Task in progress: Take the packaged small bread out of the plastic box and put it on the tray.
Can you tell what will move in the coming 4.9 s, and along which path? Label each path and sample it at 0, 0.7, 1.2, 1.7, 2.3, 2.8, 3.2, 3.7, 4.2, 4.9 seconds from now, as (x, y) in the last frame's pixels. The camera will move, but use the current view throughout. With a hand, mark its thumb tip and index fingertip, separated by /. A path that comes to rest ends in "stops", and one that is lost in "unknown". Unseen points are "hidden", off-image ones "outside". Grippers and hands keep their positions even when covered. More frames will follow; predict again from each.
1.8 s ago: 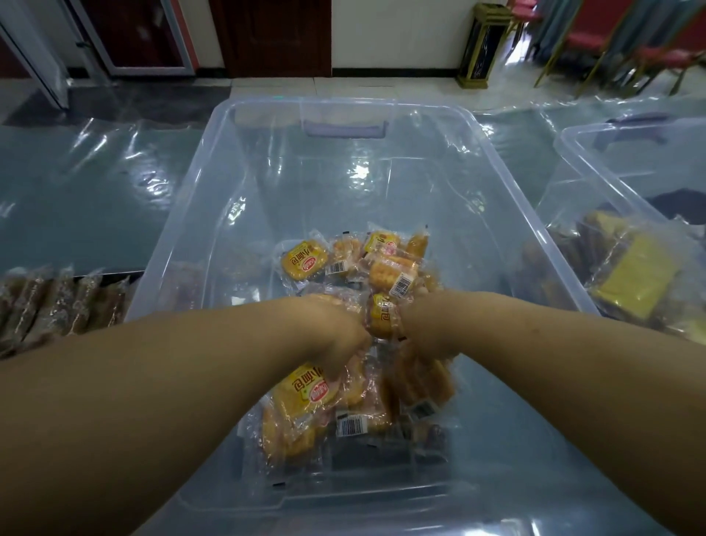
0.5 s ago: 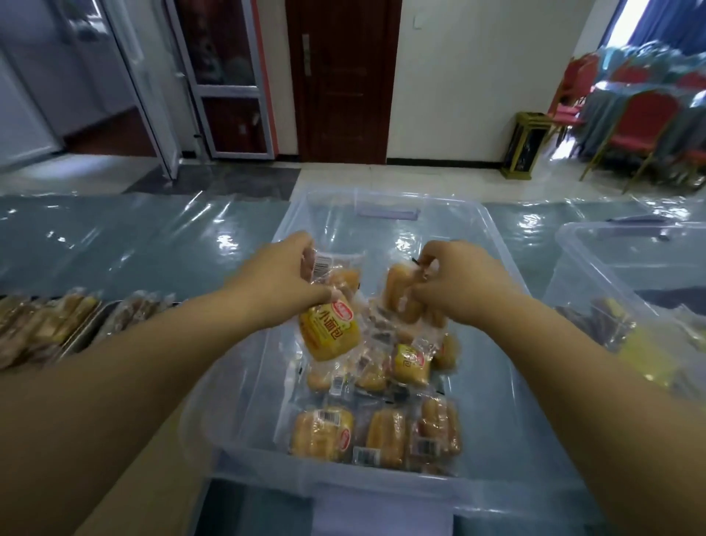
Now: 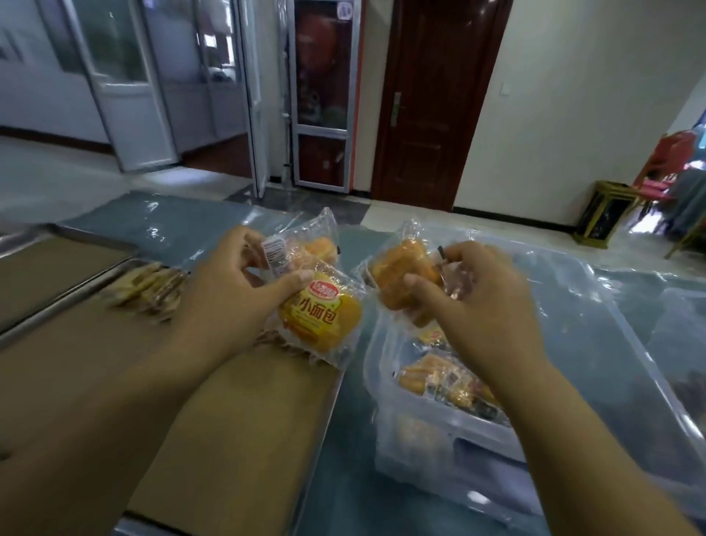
bunch of packaged small breads: (314, 293) outside outside outside (70, 246) (63, 264) (97, 257) stops
bunch of packaged small breads: (408, 274) (73, 386) (48, 327) (41, 283) (85, 253) (75, 258) (108, 260) (118, 253) stops
left hand: (312, 274)/(283, 247) outside outside outside (51, 247)/(55, 240) (32, 279)/(48, 257) (74, 267)/(83, 250) (74, 266)/(88, 239) (17, 282)/(35, 272) (23, 368)/(46, 348)
right hand: (407, 277)/(431, 259) (30, 392)/(57, 366) (27, 314)/(45, 309) (25, 265)/(40, 267) (53, 256)/(66, 248) (37, 272)/(55, 252) (77, 265)/(83, 261) (89, 260)/(97, 254) (61, 280)/(77, 279) (90, 388)/(128, 383)

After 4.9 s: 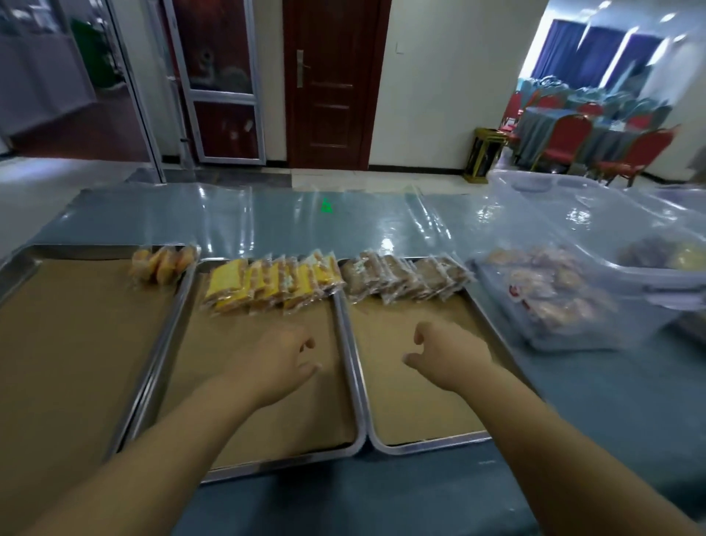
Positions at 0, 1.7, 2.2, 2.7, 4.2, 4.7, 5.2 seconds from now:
bunch of packaged small breads: hidden (569, 303) (566, 301) (563, 299) (615, 219) (635, 186) (388, 340)
bunch of packaged small breads: hidden (603, 301) (603, 303) (602, 305) (628, 226) (675, 180) (459, 317)
left hand: (320, 360)/(314, 340) (571, 275)/(572, 271) unknown
right hand: (400, 349)/(415, 338) (612, 282)/(590, 272) unknown

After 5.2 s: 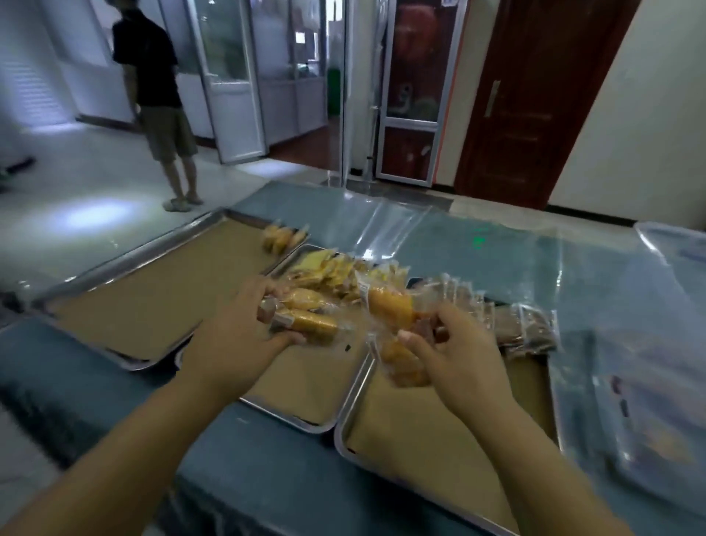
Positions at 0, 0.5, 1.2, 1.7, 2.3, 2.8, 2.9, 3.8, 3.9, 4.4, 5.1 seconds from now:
bunch of packaged small breads: (307, 315) (197, 280) (178, 238) (211, 207) (223, 227) (241, 220) (241, 220) (237, 226) (237, 226) (237, 226) hidden
bunch of packaged small breads: (397, 332) (280, 290) (215, 234) (236, 207) (239, 223) (254, 224) (253, 224) (252, 231) (252, 231) (252, 231) hidden
left hand: (312, 338)/(285, 298) (198, 297)/(176, 275) (177, 245)/(166, 232) (213, 215)/(201, 204) (224, 243)/(226, 221) (241, 230)/(244, 213) (240, 230)/(245, 212) (224, 257)/(232, 246) (232, 273)/(242, 258) (323, 353)/(335, 338) (590, 326)/(585, 310)
right hand: (401, 334)/(422, 338) (285, 289)/(298, 293) (218, 232)/(226, 231) (238, 207)/(240, 207) (224, 234)/(242, 217) (248, 229)/(255, 220) (248, 229)/(254, 220) (255, 270)/(273, 261) (266, 287)/(284, 275) (377, 374)/(391, 354) (697, 336)/(693, 316)

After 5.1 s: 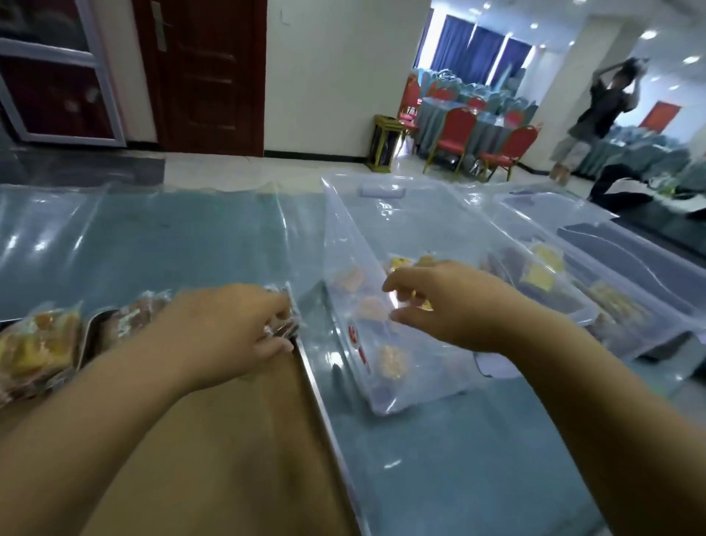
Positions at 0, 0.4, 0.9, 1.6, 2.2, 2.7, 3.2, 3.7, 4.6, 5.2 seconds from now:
bunch of packaged small breads: hidden (390, 311) (390, 311) (395, 311) (393, 316) (396, 309) (424, 232) (456, 229) hidden hidden
bunch of packaged small breads: hidden (426, 279) (426, 279) (431, 285) (433, 319) (436, 311) (455, 250) (459, 209) outside outside
left hand: (300, 338)/(292, 315) (451, 276)/(434, 259) (404, 284)/(396, 274) (374, 321)/(374, 299) (389, 333)/(381, 295) (400, 320)/(388, 286) (420, 244)/(407, 217) (473, 244)/(402, 192) unknown
right hand: (383, 309)/(375, 284) (462, 279)/(447, 260) (429, 270)/(422, 259) (433, 288)/(429, 278) (437, 306)/(413, 299) (438, 300)/(425, 296) (450, 249)/(457, 236) (448, 233)/(455, 183) outside outside

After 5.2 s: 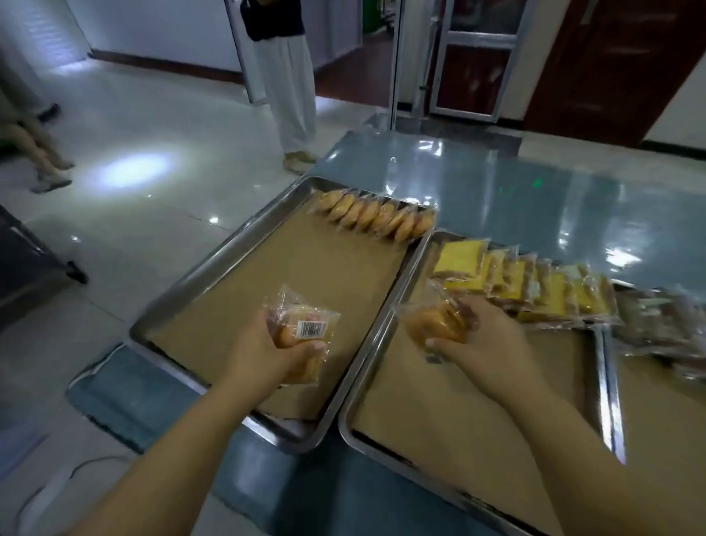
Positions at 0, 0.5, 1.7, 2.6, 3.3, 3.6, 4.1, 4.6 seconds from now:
bunch of packaged small breads: (301, 337) (267, 263) (317, 191) (315, 195) (315, 195) (315, 195) hidden hidden
bunch of packaged small breads: (435, 323) (336, 264) (376, 248) (383, 254) (383, 254) (383, 254) hidden hidden
left hand: (324, 347)/(296, 322) (270, 254)/(267, 244) (311, 209)/(311, 189) (297, 223)/(298, 209) (391, 334)/(390, 319) (541, 449)/(539, 417) outside outside
right hand: (425, 347)/(441, 306) (319, 270)/(339, 254) (372, 241)/(394, 238) (362, 234)/(387, 236) (484, 400)/(516, 377) outside outside outside

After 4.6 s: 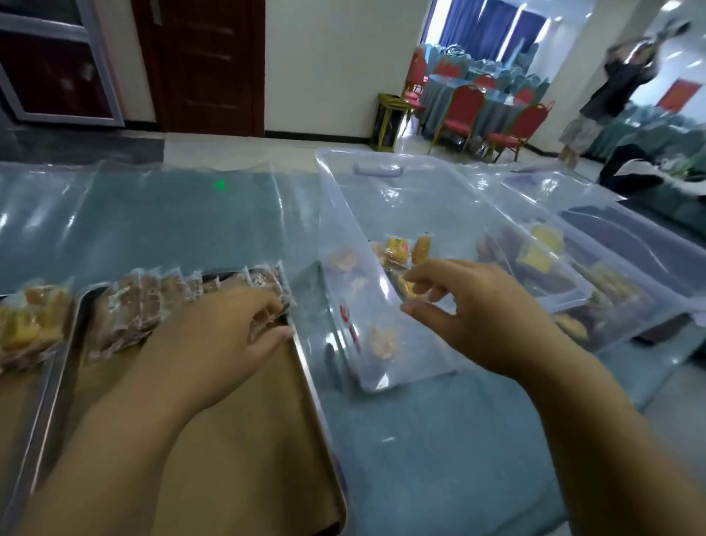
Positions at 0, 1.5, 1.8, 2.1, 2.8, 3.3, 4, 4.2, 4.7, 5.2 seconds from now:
bunch of packaged small breads: (383, 343) (386, 359) (386, 320) (375, 264) (366, 271) (368, 258) (457, 163) (406, 209) outside outside
bunch of packaged small breads: hidden (446, 346) (436, 313) (418, 293) (416, 310) (418, 279) (455, 188) (453, 189) (118, 473) outside
left hand: (297, 329)/(289, 315) (382, 338)/(379, 328) (380, 312)/(378, 299) (370, 262)/(366, 249) (368, 269)/(340, 245) (368, 252)/(348, 224) (441, 190)/(412, 139) (391, 231)/(335, 178) outside outside
right hand: (399, 306)/(401, 279) (449, 332)/(434, 324) (443, 303)/(425, 297) (421, 285)/(399, 273) (418, 297)/(399, 289) (411, 271)/(410, 268) (457, 192)/(469, 177) (456, 193)/(468, 177) (133, 472)/(169, 452) outside

